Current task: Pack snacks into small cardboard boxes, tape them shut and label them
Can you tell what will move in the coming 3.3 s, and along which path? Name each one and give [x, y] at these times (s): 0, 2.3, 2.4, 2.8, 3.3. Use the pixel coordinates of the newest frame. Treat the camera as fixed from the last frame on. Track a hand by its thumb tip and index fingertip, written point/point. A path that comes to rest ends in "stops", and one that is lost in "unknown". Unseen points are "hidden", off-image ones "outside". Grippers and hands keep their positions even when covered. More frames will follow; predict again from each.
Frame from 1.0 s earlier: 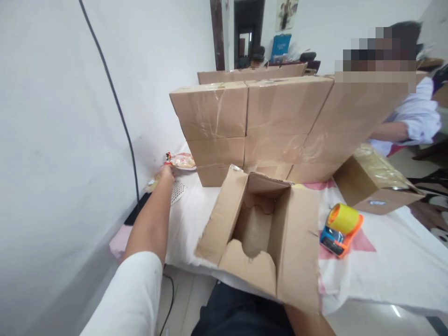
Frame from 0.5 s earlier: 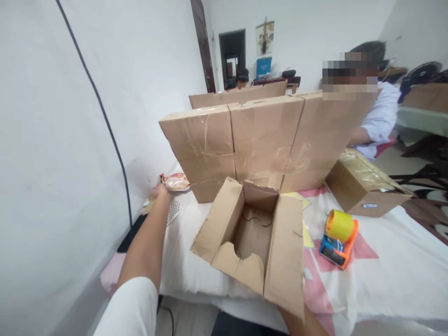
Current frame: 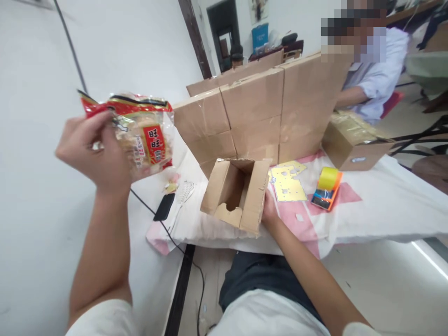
small open cardboard box: [236, 194] [241, 204] [241, 199] [241, 196] [235, 194]
red and clear rice cracker snack bag: [137, 135] hidden [240, 190] [239, 185] [229, 186]
left hand: [115, 132]/[120, 115] [254, 247]/[256, 238] [251, 239]/[258, 230] [252, 227]/[247, 215] [228, 216]/[223, 215]

